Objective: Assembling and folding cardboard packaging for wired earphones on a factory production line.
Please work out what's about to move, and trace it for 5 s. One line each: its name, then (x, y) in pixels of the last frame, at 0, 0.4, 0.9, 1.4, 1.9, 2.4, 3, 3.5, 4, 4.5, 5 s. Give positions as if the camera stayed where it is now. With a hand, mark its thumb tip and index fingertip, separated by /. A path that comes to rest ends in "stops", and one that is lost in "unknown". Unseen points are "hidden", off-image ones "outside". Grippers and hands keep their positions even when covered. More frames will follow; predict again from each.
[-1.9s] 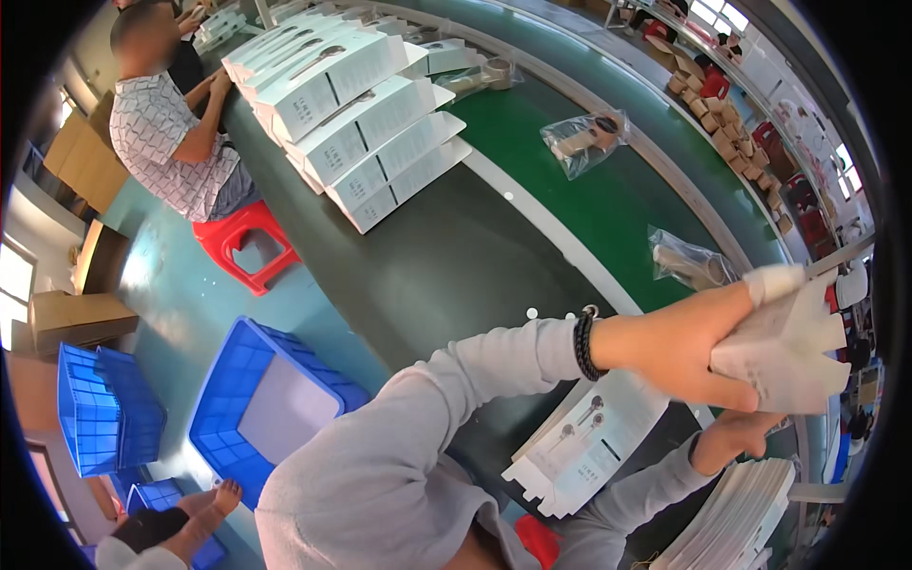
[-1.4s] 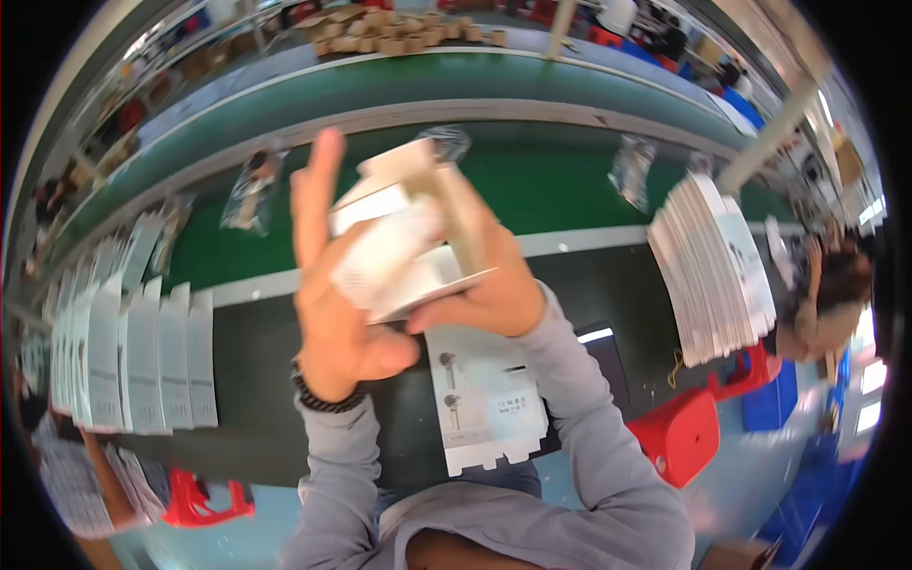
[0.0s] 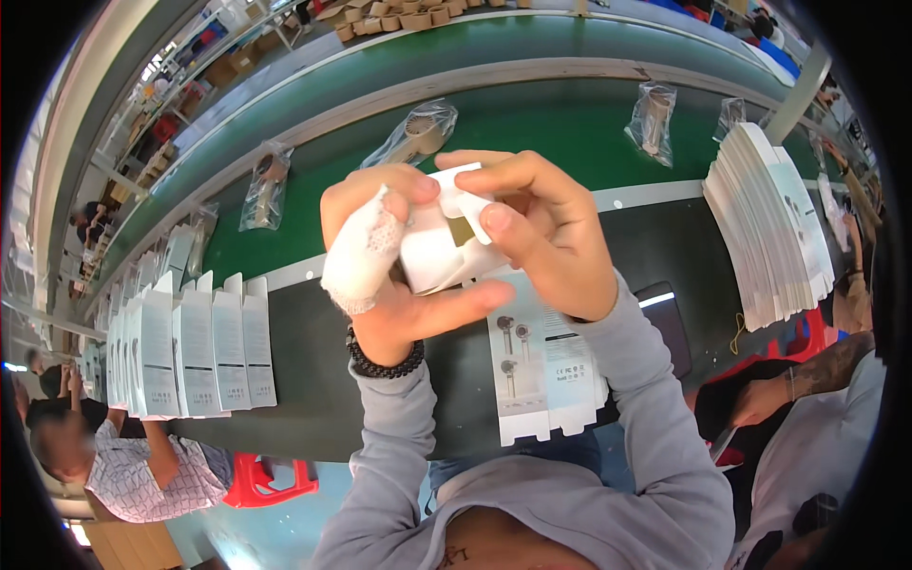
white earphone carton: (449, 231) (447, 245) (448, 247) (296, 223) (271, 207) (228, 227) stops
white earphone carton: (542, 349) (542, 349) (542, 349) (542, 349) (542, 349) (593, 248) (586, 187) (503, 224) (530, 169) (488, 251) (492, 242)
left hand: (497, 269)/(350, 182) (493, 256)/(392, 189) (542, 310)/(446, 191) (318, 255)/(255, 210) (294, 227)/(257, 233) (532, 439)/(568, 374) (545, 311)/(490, 163) (418, 418)/(459, 166) (561, 328)/(472, 142) (478, 291)/(406, 192) (529, 288)/(503, 235)
right hand: (492, 218)/(459, 192) (467, 230)/(469, 169) (472, 226)/(478, 155) (451, 303)/(405, 222) (561, 452)/(524, 408) (672, 357)/(683, 305) (678, 175)/(656, 152) (521, 305)/(491, 215) (498, 292)/(487, 157) (486, 334)/(480, 178) (507, 250)/(488, 215)

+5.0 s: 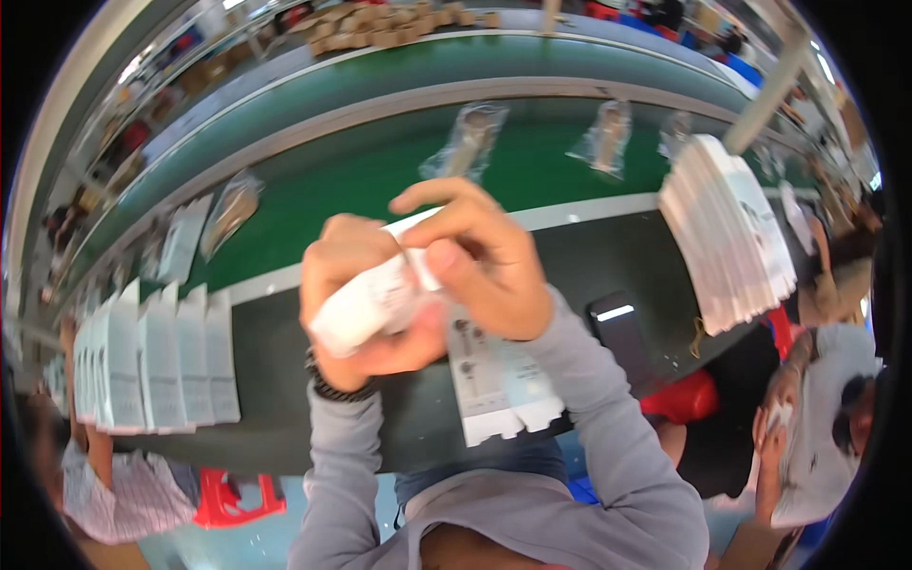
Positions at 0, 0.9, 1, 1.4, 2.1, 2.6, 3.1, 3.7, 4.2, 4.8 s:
white earphone carton: (410, 264) (399, 252) (350, 229) (245, 219) hidden hidden hidden (128, 268) stops
white earphone carton: (499, 368) (499, 368) (499, 368) (499, 368) (503, 347) (437, 358) (320, 368) (458, 237) (450, 205) (438, 229)
left hand: (449, 306)/(409, 258) (416, 293)/(388, 195) (363, 270)/(312, 186) (248, 247)/(212, 245) (283, 200)/(198, 167) (414, 354)/(381, 270) (277, 305)/(148, 284) (497, 403)/(341, 196) (463, 360)/(437, 207) (464, 278)/(410, 164)
right hand: (427, 270)/(409, 238) (410, 281)/(391, 201) (408, 285)/(383, 202) (478, 407)/(432, 331) (510, 430)/(500, 410) (512, 366)/(508, 366) (441, 506)/(503, 330) (494, 347)/(550, 109) (413, 304)/(467, 108) (484, 286)/(480, 168)

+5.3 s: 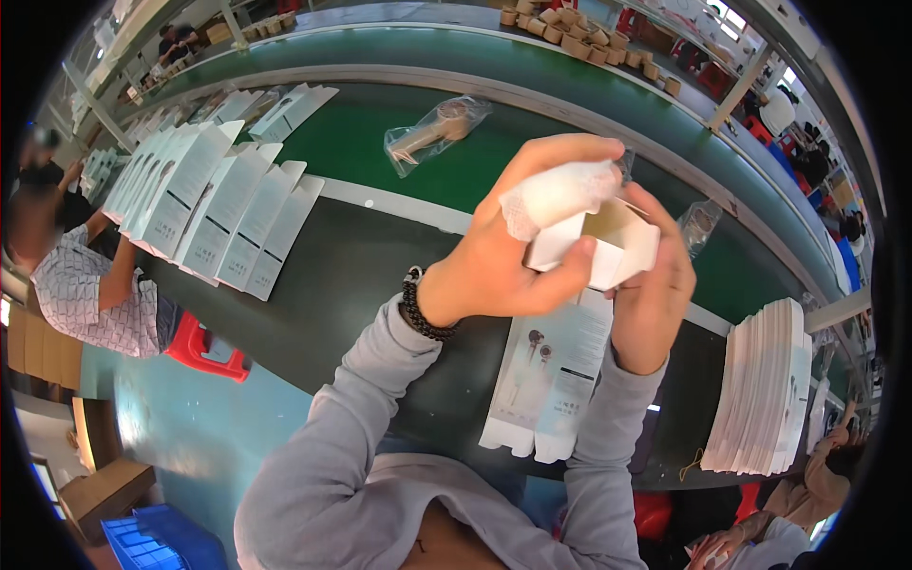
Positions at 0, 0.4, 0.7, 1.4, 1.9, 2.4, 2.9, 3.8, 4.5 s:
white earphone carton: (596, 242) (572, 243) (576, 239) (565, 237) (450, 126) (431, 124) (488, 136) stops
white earphone carton: (549, 370) (549, 370) (549, 370) (549, 370) (549, 370) (549, 370) (569, 325) (598, 196) (623, 306)
left hand: (586, 232)/(613, 155) (539, 223)/(583, 160) (542, 226)/(570, 138) (564, 362)/(584, 179) (446, 151)/(400, 63) (425, 148)/(383, 119) (570, 408)/(694, 333) (547, 234)/(497, 130) (522, 395)/(552, 209)
right hand: (661, 235)/(633, 189) (627, 238)/(603, 180) (624, 250)/(595, 193) (580, 261)/(601, 168) (542, 365)/(566, 281) (511, 457)/(517, 426) (645, 420)/(645, 398) (555, 335)/(701, 206) (510, 349)/(665, 213)

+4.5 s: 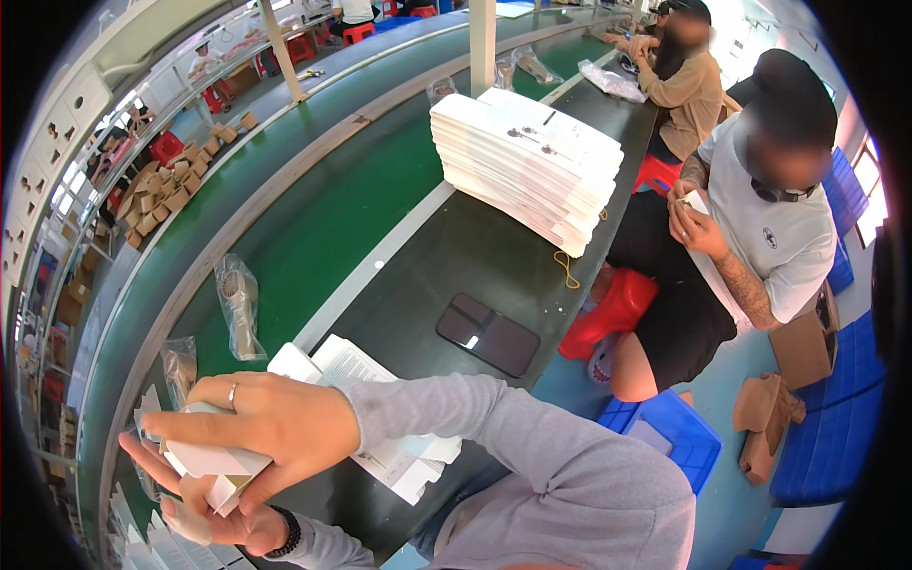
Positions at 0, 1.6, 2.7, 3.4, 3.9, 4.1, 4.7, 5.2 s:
white earphone carton: (214, 459) (203, 473) (222, 457) (213, 441) (90, 460) (111, 464) (136, 445) (136, 445)
white earphone carton: (382, 427) (382, 427) (382, 427) (382, 427) (382, 427) (382, 427) (382, 427) (373, 388)
left hand: (256, 544)/(145, 498) (211, 494)/(175, 496) (245, 483)/(190, 483) (292, 492)/(155, 461) (129, 437)/(99, 473) (139, 447)/(134, 483) (136, 443)/(121, 481) (234, 419)/(108, 383)
right hand: (261, 510)/(153, 415) (226, 493)/(182, 454) (233, 458)/(182, 430) (261, 461)/(176, 410) (247, 356)/(188, 263) (249, 362)/(191, 275) (442, 485)/(368, 466) (431, 459)/(409, 442)

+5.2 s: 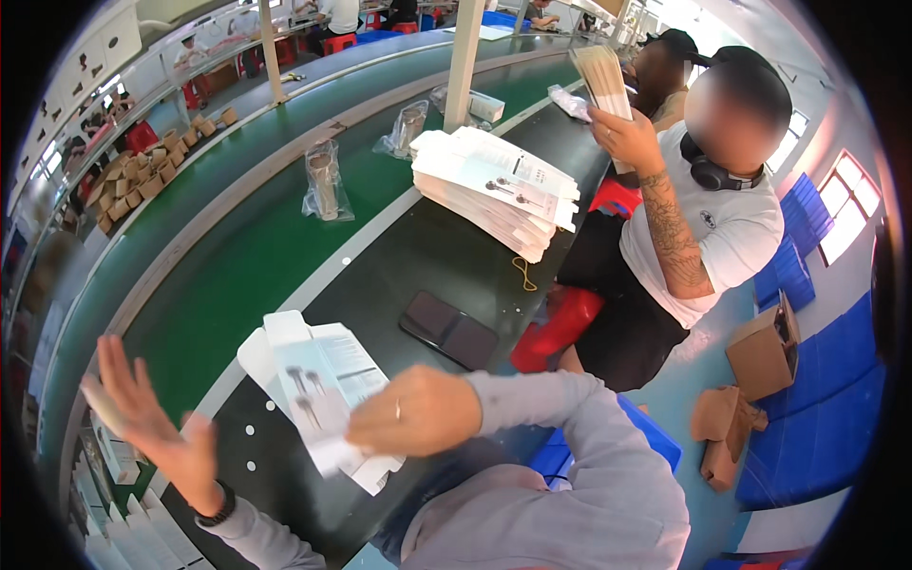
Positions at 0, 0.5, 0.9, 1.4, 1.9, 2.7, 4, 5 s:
white earphone carton: (325, 388) (223, 383) (123, 341) (165, 374) (164, 426) (187, 400) (199, 383) (206, 375)
left hand: (201, 407)/(83, 370) (253, 412)/(139, 350) (193, 380)/(129, 365) (209, 459)/(109, 424) (180, 499)/(106, 466) (187, 440)/(131, 412) (222, 426)/(153, 395) (230, 466)/(128, 463)
right hand: (379, 453)/(358, 435) (246, 307)/(232, 299) (220, 455)/(160, 280) (221, 419)/(150, 280) (213, 463)/(138, 347) (198, 431)/(151, 355) (201, 407)/(151, 335) (209, 416)/(171, 315)

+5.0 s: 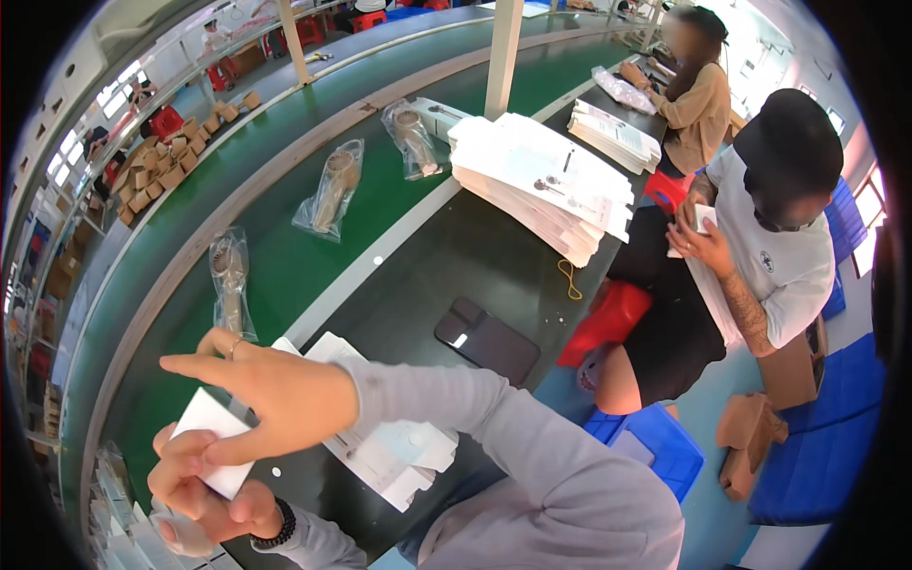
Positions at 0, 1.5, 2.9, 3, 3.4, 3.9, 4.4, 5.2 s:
white earphone carton: (214, 442) (209, 434) (164, 345) (193, 331) (201, 335) (201, 335) (201, 335) hidden
white earphone carton: (382, 435) (382, 435) (382, 435) (382, 435) (366, 440) (458, 423) (225, 422) (292, 297)
left hand: (246, 530)/(147, 531) (267, 514)/(132, 500) (206, 330)/(149, 347) (238, 326)/(182, 338) (184, 368)/(170, 358) (427, 442)/(371, 384) (266, 415)/(150, 379) (339, 388)/(215, 312)
right hand: (224, 463)/(178, 354) (215, 451)/(174, 362) (455, 485)/(393, 455) (454, 474)/(393, 448) (452, 440)/(420, 432) (460, 407)/(424, 408) (321, 399)/(278, 334) (316, 365)/(266, 218)

